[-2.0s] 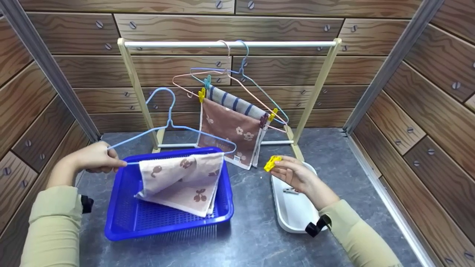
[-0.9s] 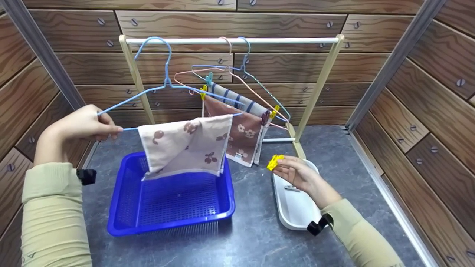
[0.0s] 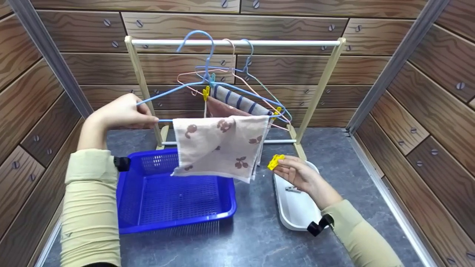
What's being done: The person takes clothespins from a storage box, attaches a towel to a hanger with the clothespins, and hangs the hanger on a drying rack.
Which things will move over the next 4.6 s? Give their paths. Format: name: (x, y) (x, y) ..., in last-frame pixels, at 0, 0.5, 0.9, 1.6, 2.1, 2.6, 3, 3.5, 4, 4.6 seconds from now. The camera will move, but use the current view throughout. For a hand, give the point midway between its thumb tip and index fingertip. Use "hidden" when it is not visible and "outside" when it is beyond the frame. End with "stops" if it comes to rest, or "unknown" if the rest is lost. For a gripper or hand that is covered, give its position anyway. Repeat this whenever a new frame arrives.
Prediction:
light blue hanger: (206, 83) (224, 87) (232, 88) (239, 91) (241, 94) (242, 95) (242, 96) stops
pale pink patterned towel: (220, 146) (231, 148) (237, 148) (241, 150) (243, 154) stops
yellow clothespin: (276, 162) (281, 157) (279, 150) (271, 129) (254, 119) (237, 119) (227, 117) (215, 122) (212, 124) (210, 125)
left hand: (164, 129) (179, 129) (186, 129) (194, 130) (198, 133) stops
right hand: (283, 163) (287, 158) (285, 151) (279, 130) (265, 121) (248, 123) (238, 121) (225, 125) (221, 126) (219, 127)

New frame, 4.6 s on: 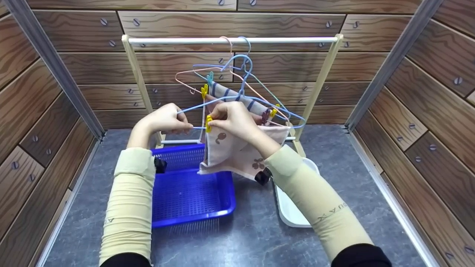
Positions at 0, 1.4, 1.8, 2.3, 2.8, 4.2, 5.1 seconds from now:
light blue hanger: (240, 97) (236, 94) (237, 95) (233, 95) (231, 95) (228, 96) (227, 96)
yellow clothespin: (209, 123) (205, 122) (206, 123) (204, 124) (202, 124) (200, 125) (199, 126)
left hand: (197, 134) (195, 133) (195, 134) (193, 135) (192, 136) stops
right hand: (218, 125) (214, 124) (217, 124) (227, 123) (239, 125) (281, 126) (296, 137)

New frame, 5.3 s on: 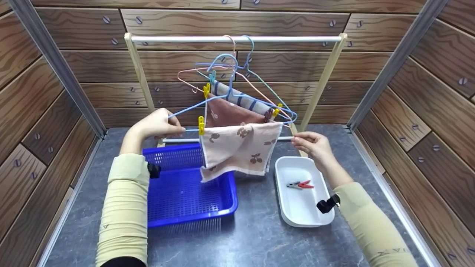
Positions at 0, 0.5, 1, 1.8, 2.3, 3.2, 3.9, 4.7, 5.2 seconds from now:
gray clothespin: (294, 185) (294, 185) (294, 185) (294, 185) (293, 185) (289, 185) (290, 176) (294, 172) (295, 165)
right hand: (301, 141) (307, 148) (305, 157) (300, 174) (302, 184) (298, 191) (297, 182) (302, 176) (302, 168)

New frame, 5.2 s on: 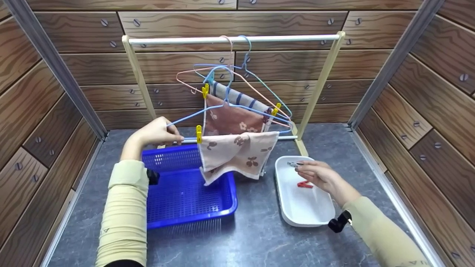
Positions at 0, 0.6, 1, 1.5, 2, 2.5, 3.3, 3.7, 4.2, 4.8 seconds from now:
gray clothespin: (294, 165) (299, 154) (300, 149) (300, 141) (294, 137) (290, 133) (286, 137) (285, 139) (283, 138) (281, 137)
right hand: (302, 168) (309, 159) (310, 153) (310, 146) (304, 141) (299, 138) (292, 141) (292, 143) (291, 143) (286, 144)

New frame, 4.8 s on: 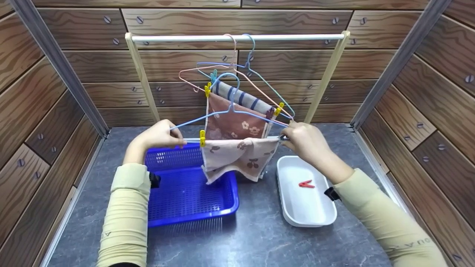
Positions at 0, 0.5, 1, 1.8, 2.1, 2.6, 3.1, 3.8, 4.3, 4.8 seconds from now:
light blue hanger: (232, 111) (227, 110) (227, 111) (230, 112) (230, 110) (230, 111) (231, 100) (229, 80) (229, 58) (223, 58)
pale pink patterned towel: (238, 158) (237, 157) (237, 157) (239, 158) (239, 158) (240, 160) (243, 159) (240, 147) (238, 130) (235, 130)
yellow clothespin: (203, 138) (200, 138) (200, 139) (202, 139) (202, 139) (203, 143) (203, 134) (201, 112) (199, 92) (194, 93)
gray clothespin: (284, 137) (283, 134) (282, 134) (284, 134) (285, 134) (286, 135) (290, 130) (286, 117) (284, 102) (277, 97)
left hand: (193, 148) (191, 149) (191, 148) (193, 150) (192, 150) (194, 145) (195, 128) (195, 97) (194, 74) (191, 75)
right hand: (288, 144) (287, 138) (295, 130) (296, 131) (296, 134) (300, 135) (303, 128) (301, 117) (300, 102) (294, 95)

